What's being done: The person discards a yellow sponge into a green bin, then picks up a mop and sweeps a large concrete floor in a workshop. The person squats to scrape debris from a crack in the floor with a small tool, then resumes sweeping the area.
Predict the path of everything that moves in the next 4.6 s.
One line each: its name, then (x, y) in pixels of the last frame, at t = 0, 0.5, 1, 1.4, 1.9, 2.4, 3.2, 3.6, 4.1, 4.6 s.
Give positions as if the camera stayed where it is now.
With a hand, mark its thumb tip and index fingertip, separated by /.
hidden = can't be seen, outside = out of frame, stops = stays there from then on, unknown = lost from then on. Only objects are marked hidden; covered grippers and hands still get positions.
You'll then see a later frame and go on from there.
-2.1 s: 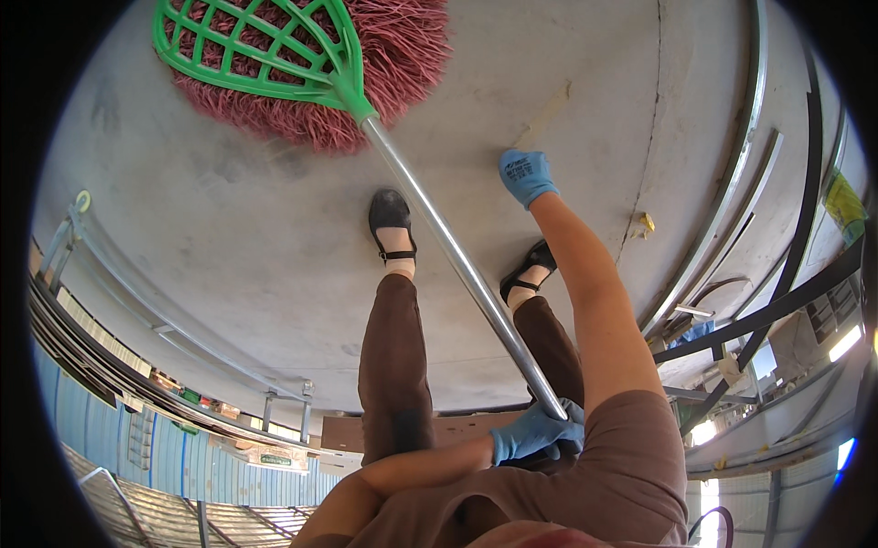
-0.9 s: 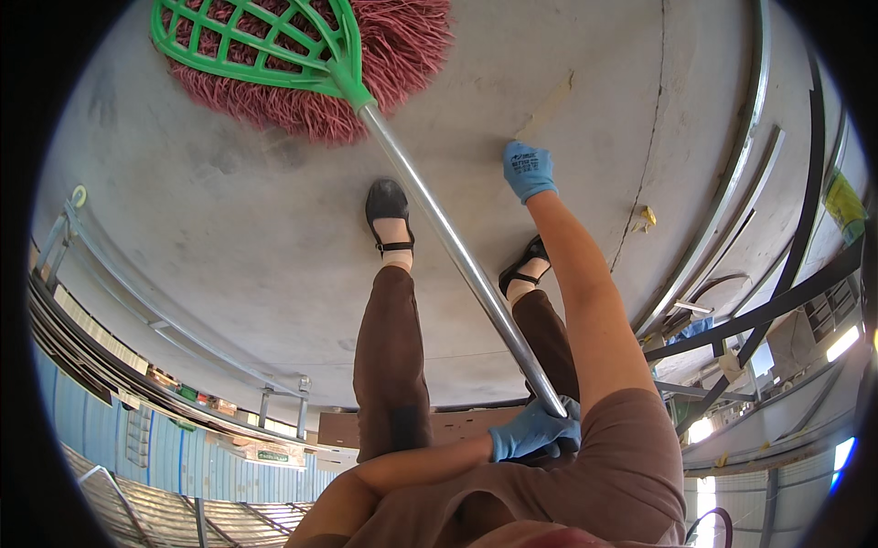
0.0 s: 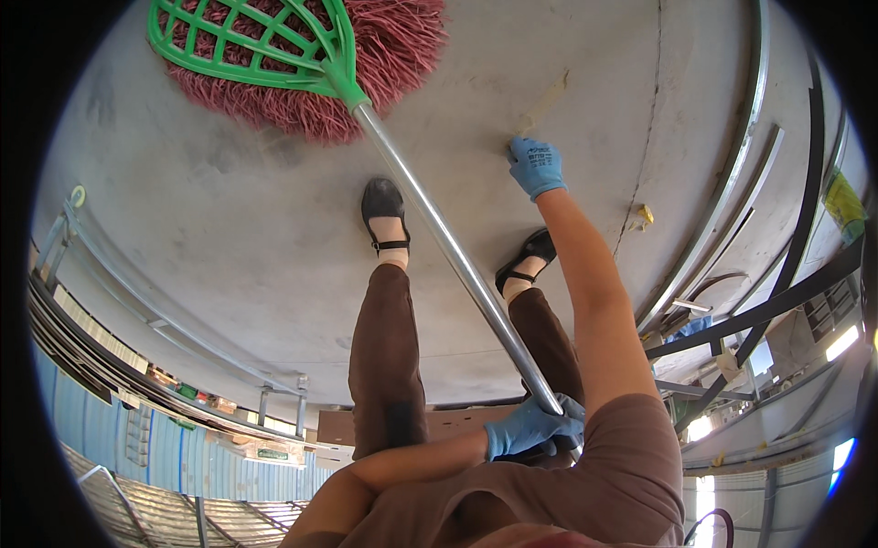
red string mop with green frame and metal handle: (353, 96) (353, 95) (354, 95) (353, 95) (351, 94) (351, 94) (351, 92) (354, 89) (373, 89) (402, 96)
strip of yellowish tape: (546, 104) (546, 104) (546, 104) (546, 104) (546, 104) (547, 97) (679, 75) (657, 141) (678, 225) (636, 220)
left hand: (580, 421)/(578, 422) (576, 426)/(570, 424) (583, 422)/(578, 425) (586, 424)/(587, 423) (588, 421)/(583, 423) (593, 425)/(591, 432) (582, 417)/(590, 416) (583, 408)/(592, 409) (573, 386)/(581, 383) (563, 377)/(569, 373)
right hand: (515, 154)/(518, 151) (515, 156)/(516, 153) (513, 150)/(516, 148) (515, 149)/(519, 146) (512, 150)/(513, 147) (546, 116)/(547, 112) (702, 99)/(703, 105) (663, 154)/(659, 145) (671, 234)/(673, 229) (634, 239)/(638, 240)

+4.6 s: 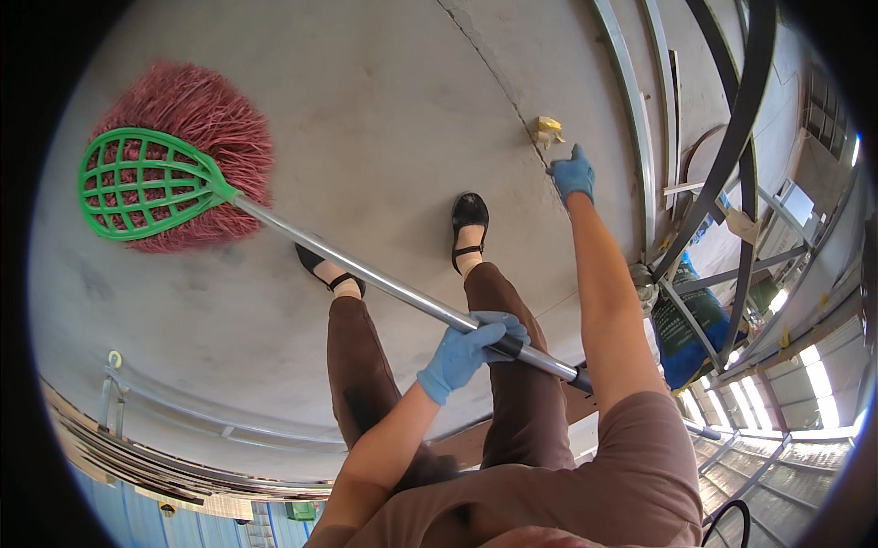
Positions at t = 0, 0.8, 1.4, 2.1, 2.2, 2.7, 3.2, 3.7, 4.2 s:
red string mop with green frame and metal handle: (228, 193) (181, 299) (168, 471) outside (597, 541) (611, 430) (605, 402) (576, 424) (491, 500)
left hand: (497, 326)/(512, 320) (449, 372)/(466, 365) (419, 401)/(423, 397) (513, 457)/(511, 461) (520, 456)/(522, 460) (520, 477)/(521, 480) (555, 456)/(554, 456) (543, 430)/(542, 433) (497, 413)/(501, 415)
right hand: (555, 155)/(565, 153) (559, 489)/(583, 473) (514, 525)/(519, 506) (521, 534)/(528, 520) (524, 538)/(528, 520) outside (541, 539)/(542, 535) (551, 533)/(551, 524) (535, 522)/(544, 507)

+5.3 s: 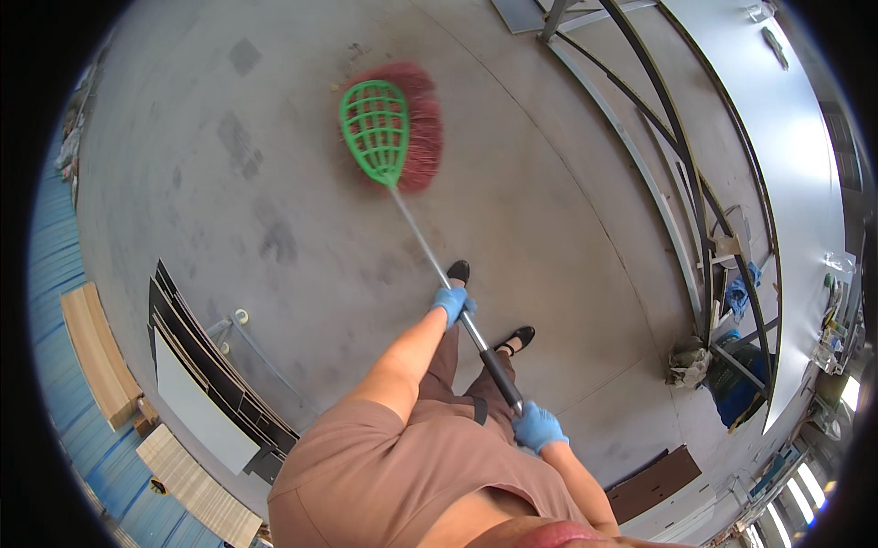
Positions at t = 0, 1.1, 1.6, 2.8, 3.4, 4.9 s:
red string mop with green frame and metal handle: (391, 185) (445, 43) outside (314, 60) (408, 72) (342, 107)
left hand: (465, 290)/(471, 295) (516, 153)/(518, 163) (484, 81)/(485, 89) (409, 105)/(419, 114) (549, 156)/(550, 165) (488, 146)/(495, 147)
right hand: (518, 418)/(525, 415) (579, 268)/(582, 274) (555, 187)/(565, 195) (508, 126)/(521, 127) (666, 250)/(677, 251) (612, 155)/(636, 158)

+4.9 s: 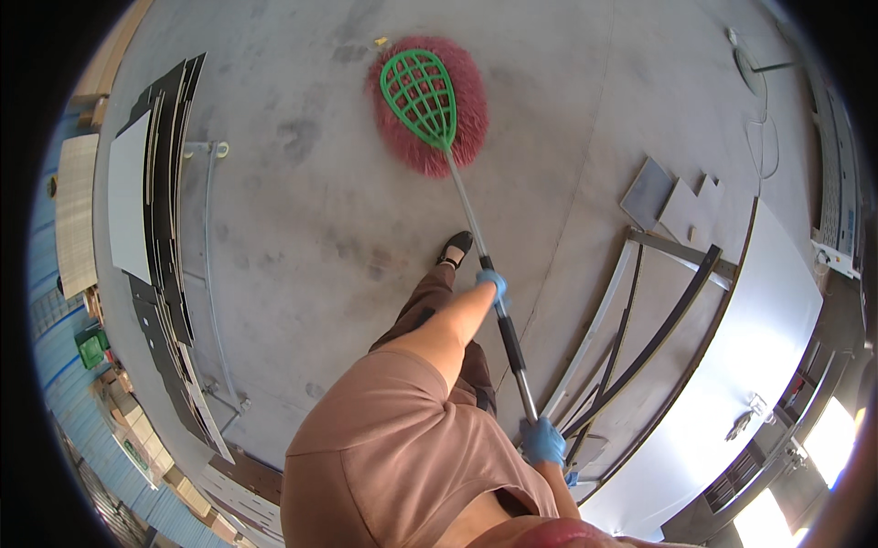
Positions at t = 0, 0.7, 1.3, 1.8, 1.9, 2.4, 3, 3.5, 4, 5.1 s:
red string mop with green frame and metal handle: (446, 148) (433, 155) (426, 70) (470, 61) (461, 48) (448, 38) (387, 13) outside outside (200, 21)
left hand: (495, 285)/(498, 289) (518, 306)/(518, 310) (506, 210)/(507, 215) (540, 194)/(528, 200) (534, 172)/(522, 178) (568, 140)/(572, 153) (505, 67)/(511, 77) outside/(439, 7) outside outside
right hand: (525, 422)/(536, 432) (557, 458)/(570, 461) (544, 359)/(557, 371) (601, 333)/(605, 349) (608, 298)/(613, 316) (680, 239)/(692, 253) (597, 68)/(616, 80) outside outside outside

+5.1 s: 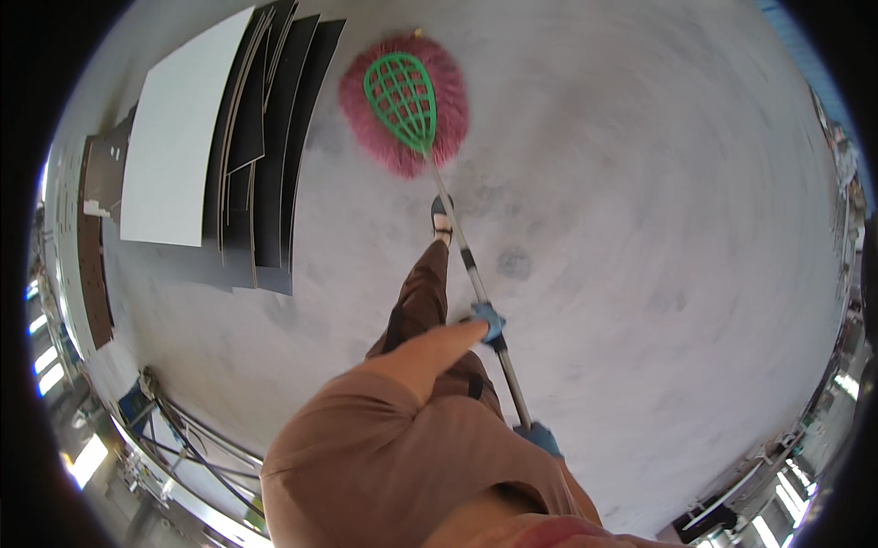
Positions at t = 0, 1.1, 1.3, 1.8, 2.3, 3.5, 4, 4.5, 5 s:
red string mop with green frame and metal handle: (427, 153) outside outside outside outside outside outside hidden hidden
left hand: (500, 332)/(493, 326) (544, 62)/(532, 71) (508, 15)/(496, 25) outside outside outside outside outside outside
right hand: (516, 427)/(527, 431) (612, 112)/(623, 130) (568, 22)/(582, 36) outside outside unknown

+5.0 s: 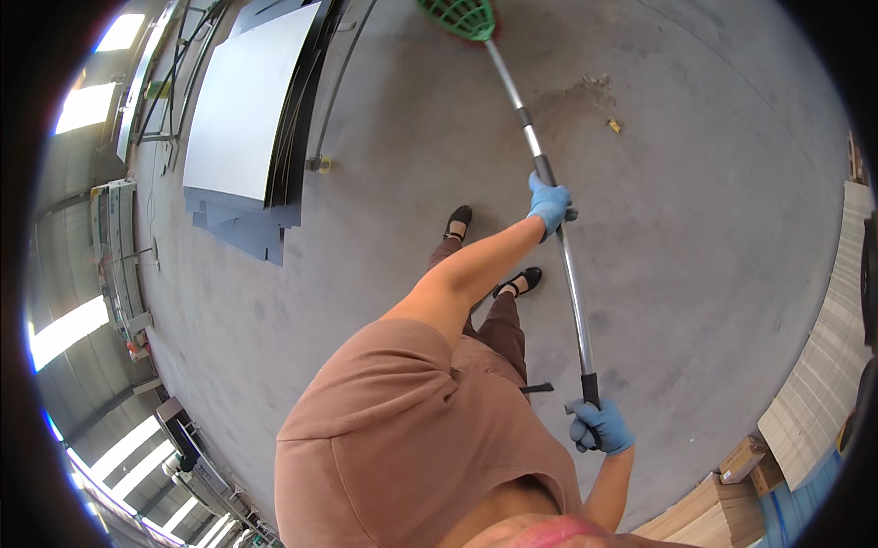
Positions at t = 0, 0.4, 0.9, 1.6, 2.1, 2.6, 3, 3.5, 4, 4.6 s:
red string mop with green frame and metal handle: (487, 38) (398, 173) (394, 211) (463, 161) (562, 161) (492, 316) (559, 300) (736, 199) (805, 144) (715, 85)
left hand: (562, 193)/(539, 175) (514, 288)/(492, 277) (514, 339)/(505, 333) (525, 300)/(519, 297) (576, 322)/(567, 312) (581, 374)/(583, 376) (633, 367)/(632, 368) (730, 325)/(720, 327) (777, 245)/(771, 239) (733, 188)/(729, 191)
right hand: (578, 406)/(570, 414) (598, 456)/(595, 454) (571, 500)/(573, 493) (525, 472)/(532, 470) (548, 480)/(555, 474) (649, 494)/(649, 485) (711, 478)/(710, 474) (731, 461)/(728, 460) (785, 379)/(781, 377) (818, 291)/(816, 290)

